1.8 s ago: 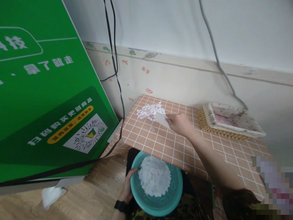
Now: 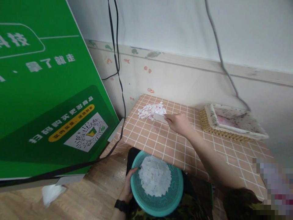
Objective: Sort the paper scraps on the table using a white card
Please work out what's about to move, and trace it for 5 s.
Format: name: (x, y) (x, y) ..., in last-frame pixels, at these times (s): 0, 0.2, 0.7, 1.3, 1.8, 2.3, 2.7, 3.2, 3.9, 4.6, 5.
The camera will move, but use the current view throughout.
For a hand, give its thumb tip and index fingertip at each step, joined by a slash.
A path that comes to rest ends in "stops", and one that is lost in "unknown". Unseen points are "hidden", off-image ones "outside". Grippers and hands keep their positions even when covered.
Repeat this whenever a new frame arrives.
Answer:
white card: (160, 119) (156, 119) (157, 119) (157, 122) (156, 120) (155, 118) (157, 118) (158, 117) (155, 119) (158, 124) (156, 128)
right hand: (167, 118)/(165, 119) (164, 120)/(162, 121) (165, 122)/(162, 121) (165, 124)/(162, 122) (163, 120)/(160, 121) (162, 118)/(159, 119) (166, 117)/(162, 117) (166, 115)/(167, 119) (161, 116)/(162, 119) (167, 125)/(163, 122) (165, 130)/(161, 129)

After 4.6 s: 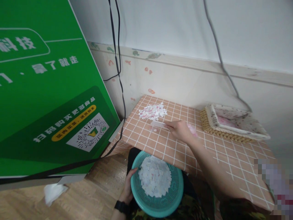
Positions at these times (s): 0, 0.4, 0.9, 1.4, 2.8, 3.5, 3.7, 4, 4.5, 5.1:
white card: (159, 125) (157, 129) (137, 132) (190, 134) (180, 111) (174, 112) (174, 112) (174, 113) (171, 118) (171, 115)
right hand: (167, 125)/(163, 123) (166, 130)/(162, 129) (145, 143)/(139, 136) (196, 132)/(194, 129) (187, 112)/(184, 109) (181, 110)/(177, 110) (181, 111)/(177, 109) (180, 111)/(176, 110) (179, 116)/(174, 115) (178, 115)/(174, 114)

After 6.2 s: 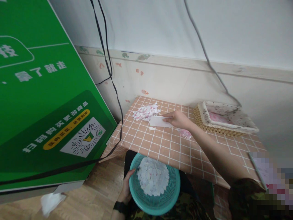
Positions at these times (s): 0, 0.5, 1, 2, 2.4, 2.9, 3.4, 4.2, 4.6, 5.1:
white card: (160, 122) (163, 124) (168, 128) (170, 130) (171, 131) (170, 128) (171, 129) (171, 128) (170, 130) (168, 128)
small clump of white paper scraps: (152, 128) (154, 131) (156, 131) (158, 134) (158, 134) (158, 134) (160, 137) (159, 135) (159, 136) (158, 137)
right hand: (165, 119)/(160, 118) (167, 122)/(163, 122) (173, 125)/(170, 126) (177, 129)/(172, 128) (177, 129)/(173, 129) (175, 125)/(170, 124) (174, 125)/(170, 125) (175, 125)/(171, 125) (175, 126)/(170, 126) (172, 126)/(168, 125)

